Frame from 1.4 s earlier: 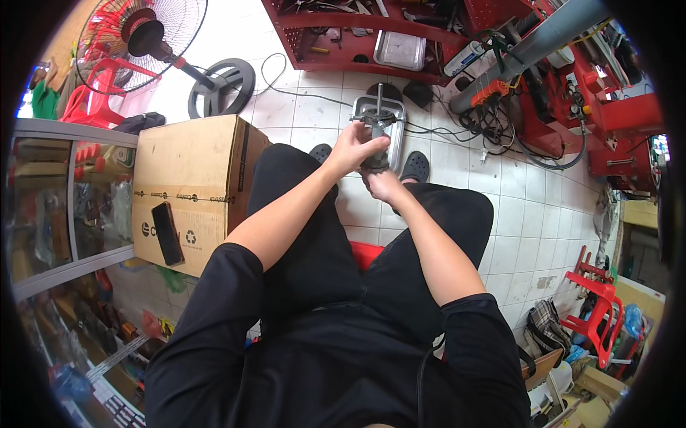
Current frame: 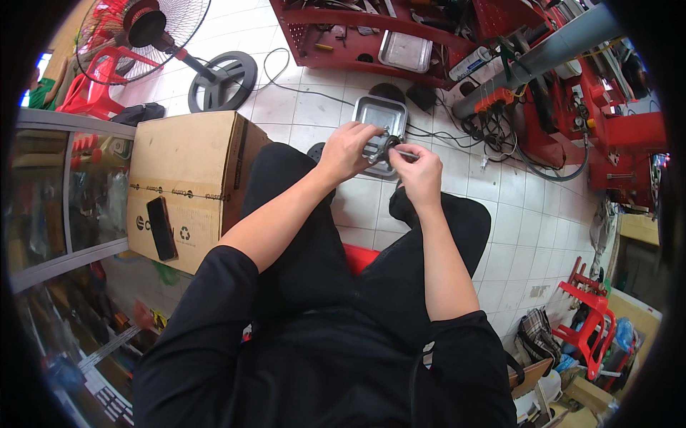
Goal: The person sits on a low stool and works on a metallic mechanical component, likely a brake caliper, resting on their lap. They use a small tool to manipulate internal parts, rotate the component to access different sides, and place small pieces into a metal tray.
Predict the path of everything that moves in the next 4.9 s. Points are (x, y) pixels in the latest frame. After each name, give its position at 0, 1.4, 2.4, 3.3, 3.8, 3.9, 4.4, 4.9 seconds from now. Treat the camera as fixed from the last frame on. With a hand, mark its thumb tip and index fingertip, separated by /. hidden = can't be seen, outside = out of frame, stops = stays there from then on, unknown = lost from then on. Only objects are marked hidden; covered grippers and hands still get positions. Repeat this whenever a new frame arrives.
metal cylindrical assembly with ring collar and threaded rod: (384, 149) (383, 150) (376, 135) (375, 138) (403, 134) (411, 131) (384, 134) (381, 146)
left hand: (375, 155)/(381, 132) (380, 155)/(381, 135) (382, 154)/(378, 121) (380, 138)/(379, 137) (373, 127)/(384, 131) (372, 126)/(382, 131) (376, 157)/(369, 94) (383, 181)/(389, 120)
right hand: (392, 152)/(397, 150) (394, 158)/(398, 153) (407, 142)/(406, 126) (367, 162)/(371, 152) (392, 150)/(382, 145) (401, 149)/(387, 141) (373, 168)/(380, 143) (372, 173)/(379, 154)

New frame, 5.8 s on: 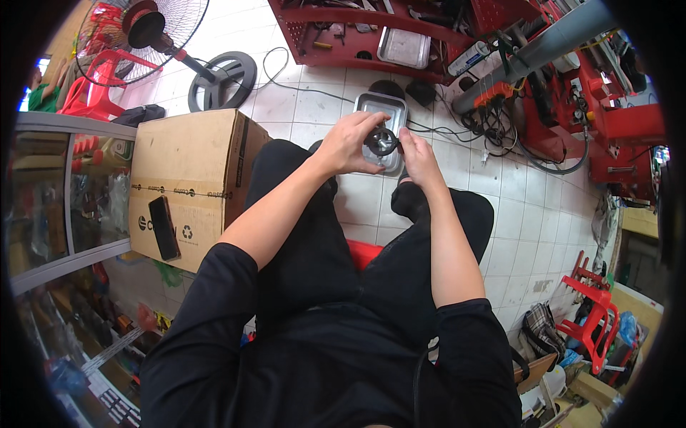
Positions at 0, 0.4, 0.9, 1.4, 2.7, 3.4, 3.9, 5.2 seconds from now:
metal cylindrical assembly with ring collar and threaded rod: (382, 141) (402, 138) (398, 137) (390, 144) (395, 139) (392, 137) (395, 138) (389, 136)
left hand: (378, 164)/(388, 117) (381, 149)/(382, 125) (378, 132)/(379, 130) (374, 133)/(372, 136) (377, 138)/(375, 130) (376, 129)/(376, 126) stops
right hand: (404, 129)/(398, 141) (423, 127)/(415, 143) (421, 126)/(408, 144) (415, 131)/(408, 145) (418, 131)/(407, 152) (415, 136)/(411, 149) (419, 133)/(410, 147) (406, 128)/(395, 145)

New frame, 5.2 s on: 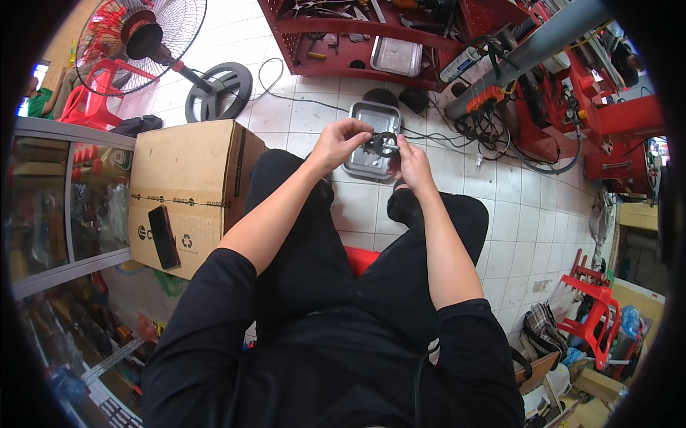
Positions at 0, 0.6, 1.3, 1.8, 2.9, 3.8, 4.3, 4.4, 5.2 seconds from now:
metal cylindrical assembly with ring collar and threaded rod: (383, 144) (389, 143) (394, 149) (392, 148) (370, 152) (385, 148) (386, 147) (387, 147) (374, 147)
left hand: (369, 136)/(371, 132) (371, 142)/(375, 131) (377, 145)/(375, 133) (375, 146)/(373, 145) (372, 157)/(372, 147) (378, 170)/(380, 138) (380, 168)/(382, 132) (380, 168)/(380, 126) (374, 163)/(377, 140)
right hand: (399, 136)/(389, 153) (404, 136)/(402, 150) (409, 135)/(404, 146) (407, 136)/(401, 147) (380, 146)/(384, 156) (395, 139)/(392, 149) (396, 138)/(395, 149) (399, 138)/(396, 149) (393, 156)/(392, 146)

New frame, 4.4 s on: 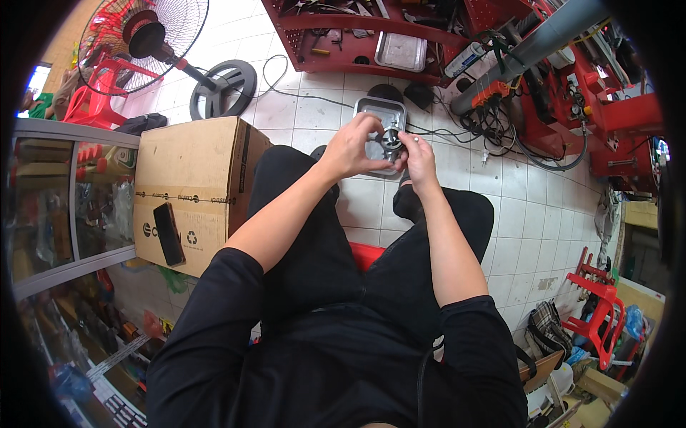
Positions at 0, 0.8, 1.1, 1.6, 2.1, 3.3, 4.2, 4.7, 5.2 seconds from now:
left hand: (385, 163)/(384, 120) (379, 158)/(381, 135) (377, 155)/(380, 131) (378, 156)/(381, 134) (378, 154)/(378, 137) (375, 154)/(377, 133) (369, 153)/(378, 135) stops
right hand: (403, 133)/(401, 144) (398, 151)/(397, 141) (390, 158)/(390, 146) (394, 159)/(394, 149) (395, 164)/(393, 153) (402, 163)/(397, 148) stops

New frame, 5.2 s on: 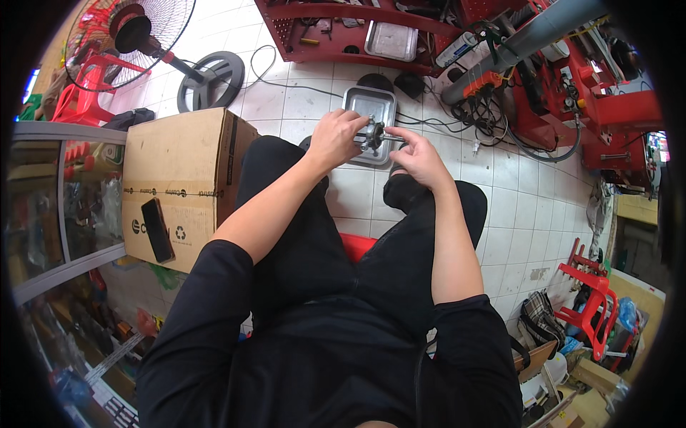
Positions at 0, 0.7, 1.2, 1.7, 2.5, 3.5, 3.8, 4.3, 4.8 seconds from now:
right hand: (393, 157)/(384, 138) (392, 157)/(381, 148) (392, 151)/(384, 142) (395, 152)/(386, 147) (392, 151)/(386, 149) (392, 157)/(388, 145) (393, 151)/(389, 142) (395, 149)/(393, 149) (397, 147)/(395, 135)

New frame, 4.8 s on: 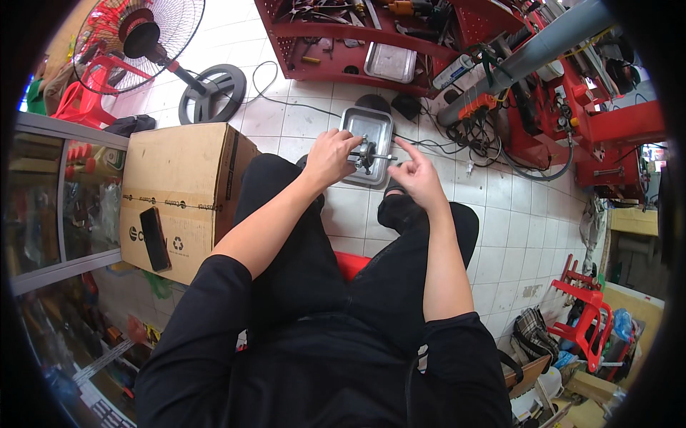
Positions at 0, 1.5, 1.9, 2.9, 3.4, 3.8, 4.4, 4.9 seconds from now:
right hand: (392, 169)/(391, 158) (397, 164)/(394, 170) (393, 166)/(392, 166) (401, 153)/(404, 149) (391, 159)/(392, 155) stops

